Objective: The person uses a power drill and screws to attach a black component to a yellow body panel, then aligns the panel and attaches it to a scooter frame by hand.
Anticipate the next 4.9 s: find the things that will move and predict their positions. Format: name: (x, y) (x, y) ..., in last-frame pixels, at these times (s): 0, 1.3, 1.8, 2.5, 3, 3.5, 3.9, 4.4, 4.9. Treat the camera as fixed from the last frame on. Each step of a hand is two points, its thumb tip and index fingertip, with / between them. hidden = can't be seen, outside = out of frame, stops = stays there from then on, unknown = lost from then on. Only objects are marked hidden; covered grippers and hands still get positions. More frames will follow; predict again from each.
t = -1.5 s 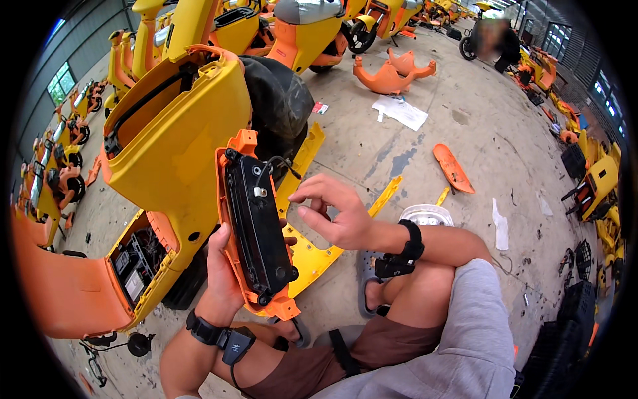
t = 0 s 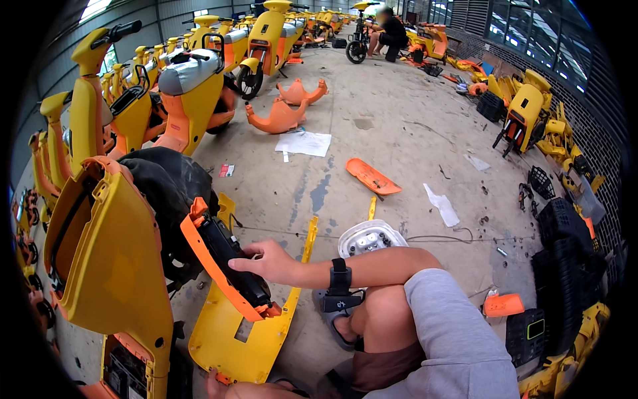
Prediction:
black light unit in orange housing: (229, 261) (231, 228) (261, 185) (242, 217) (239, 230) (239, 227) (241, 280) (246, 276) (245, 247)
yellow body panel with two prongs: (237, 329) (215, 331) (152, 315) hidden (107, 367) (144, 349) (142, 364) (130, 374) (129, 368)
left hand: (217, 367)/(220, 365) (226, 363)/(211, 348) (196, 349)/(179, 323) (194, 393)/(167, 366) (197, 390)/(172, 364) (201, 388)/(175, 364) (205, 389)/(182, 364) stops
right hand: (233, 261)/(238, 259) (240, 231)/(250, 231) (276, 201)/(288, 178) (249, 227)/(269, 208) (241, 236)/(259, 220) (267, 230)/(242, 212) (263, 264)/(230, 275) (239, 288)/(233, 245) (245, 254)/(242, 218)

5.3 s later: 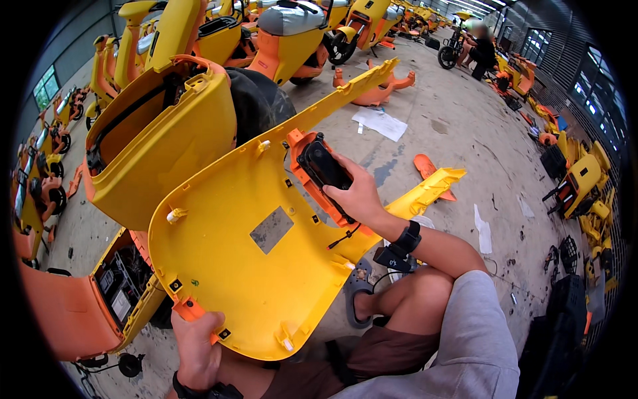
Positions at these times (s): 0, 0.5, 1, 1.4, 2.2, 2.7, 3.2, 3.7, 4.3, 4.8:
black light unit in orange housing: (326, 180) (325, 183) (322, 185) (321, 185) (328, 184) (324, 194) (324, 204) (325, 194) (321, 124) (317, 101)
yellow body panel with two prongs: (252, 252) (256, 251) (255, 252) (255, 253) (256, 256) (258, 261) (257, 261) (251, 253) (247, 207) (269, 220)
left hand: (220, 315)/(202, 280) (222, 318)/(204, 285) (221, 320)/(203, 287) (220, 321)/(202, 287) (219, 322)/(202, 287) (218, 324)/(199, 289) (214, 323)/(198, 288) (205, 320)/(196, 288) (211, 312)/(207, 291) (173, 336)/(161, 303)
right hand: (327, 188)/(333, 155) (324, 191)/(331, 158) (322, 193)/(331, 162) (323, 196)/(330, 164) (331, 192)/(332, 161) (325, 201)/(326, 174) (315, 211)/(322, 182) (365, 144)/(363, 152) (366, 177)/(350, 189) (372, 148)/(361, 146)

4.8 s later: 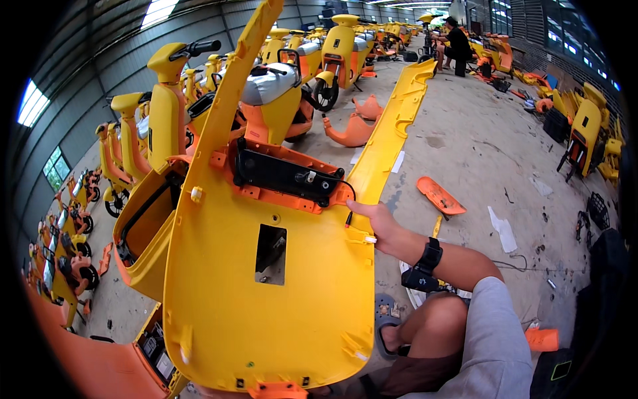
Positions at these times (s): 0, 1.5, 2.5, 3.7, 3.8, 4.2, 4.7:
black light unit in orange housing: (286, 178) (271, 258) (283, 251) (258, 198) (255, 209) (242, 253) (239, 278)
yellow body panel with two prongs: (269, 282) (297, 323) (307, 326) (198, 289) (200, 303) (208, 349) (201, 370)
left hand: (207, 377)/(196, 354) (260, 358)/(245, 324) (242, 327)/(242, 308) (246, 300)/(252, 295) (245, 295)/(252, 290) (237, 287)/(244, 285) (229, 317)/(237, 316)
right hand: (348, 201)/(341, 200) (331, 237)/(331, 229) (363, 255)/(344, 242) (334, 253)/(317, 237) (330, 263)/(314, 246) (324, 296)/(305, 277) (336, 267)/(316, 256)

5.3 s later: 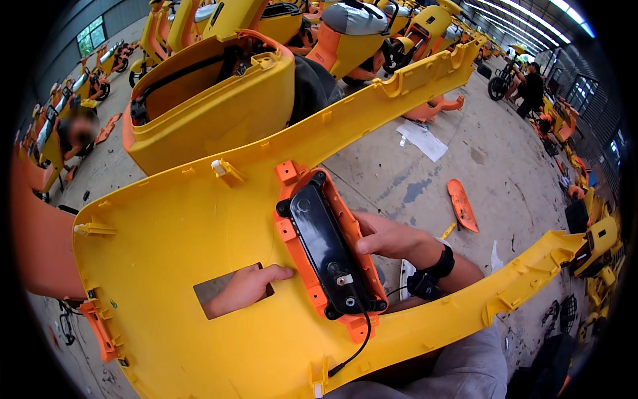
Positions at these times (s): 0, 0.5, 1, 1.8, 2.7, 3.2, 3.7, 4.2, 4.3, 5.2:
black light unit in orange housing: (329, 247) (326, 254) (322, 253) (328, 259) (330, 273) (330, 278) (326, 272) (299, 255) (298, 251) (271, 240)
yellow body panel with two prongs: (211, 291) (215, 297) (211, 302) (218, 291) (211, 298) (212, 292) (208, 294) (201, 264) (202, 260) (194, 254)
left hand: (289, 269)/(292, 263) (294, 276)/(296, 262) (284, 267)/(286, 261) (287, 274)/(288, 275) (292, 280)/(288, 289) (293, 280)/(288, 288) (288, 280)/(284, 287) (258, 258)/(266, 243) (258, 256)/(266, 243) (249, 243)/(257, 238)
right hand: (354, 248)/(318, 218) (329, 265)/(310, 226) (331, 243)/(314, 225) (369, 192)/(391, 157) (316, 206)/(332, 160) (325, 200)/(337, 163) (348, 179)/(343, 162) (321, 286)/(300, 249) (318, 284)/(298, 250) (431, 197)/(425, 202)

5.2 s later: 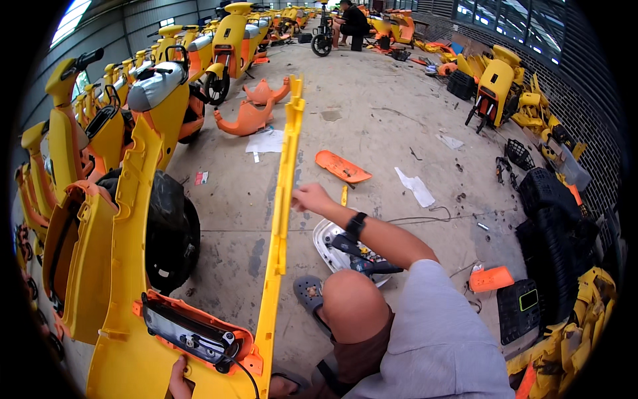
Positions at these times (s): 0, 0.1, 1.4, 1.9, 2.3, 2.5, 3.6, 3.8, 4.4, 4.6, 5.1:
black light unit in orange housing: (194, 332) (191, 328) (164, 322) (156, 323) (158, 325) (153, 328) (155, 338) (156, 338) (194, 331) (201, 327) (209, 320)
yellow body panel with two prongs: (159, 379) (158, 370) (143, 366) (135, 364) (136, 363) (133, 363) (139, 378) (140, 380) (165, 382) (169, 384) outside
blue cordless power drill: (367, 265) (367, 265) (368, 267) (380, 302) (386, 310) (387, 310) (378, 307) (378, 307) (378, 307) (378, 307) hidden
left hand: (183, 346)/(185, 338) (187, 346)/(190, 338) (289, 366)/(290, 368) (288, 379)/(289, 382) (292, 385)/(292, 389) (292, 389)/(293, 392) (291, 390)/(290, 395) (293, 387)/(293, 392) (187, 353)/(196, 349) (187, 352)/(194, 345) (189, 348)/(195, 340)
right hand: (294, 194)/(293, 201) (331, 212)/(330, 220) (379, 277)/(376, 259) (394, 302)/(380, 292) (397, 307)/(385, 300) (397, 305)/(386, 299) (334, 262)/(335, 262) (334, 259)/(335, 260) (335, 262)/(336, 261) (336, 262)/(338, 261) (342, 256)/(341, 256)

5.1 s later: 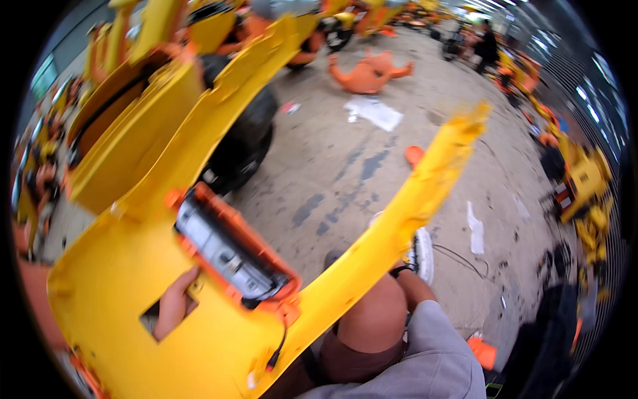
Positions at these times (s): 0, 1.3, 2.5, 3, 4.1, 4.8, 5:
yellow body panel with two prongs: (158, 324) (170, 326) (165, 329) (152, 319) (158, 330) (164, 337) (165, 337)
small screw: hidden hidden hidden hidden (284, 260) (282, 298) (282, 297)
left hand: (195, 269)/(206, 263) (199, 267)/(200, 273) (197, 271)/(206, 269) (190, 264)/(204, 259) (194, 276)/(202, 270) (192, 276)/(197, 270) (193, 274)/(197, 280)
right hand: (375, 251)/(374, 250) (394, 246)/(389, 246) (232, 215)/(230, 204) (302, 287)/(296, 281) (292, 262)/(291, 259) (287, 302)/(278, 298) (288, 301)/(281, 296)

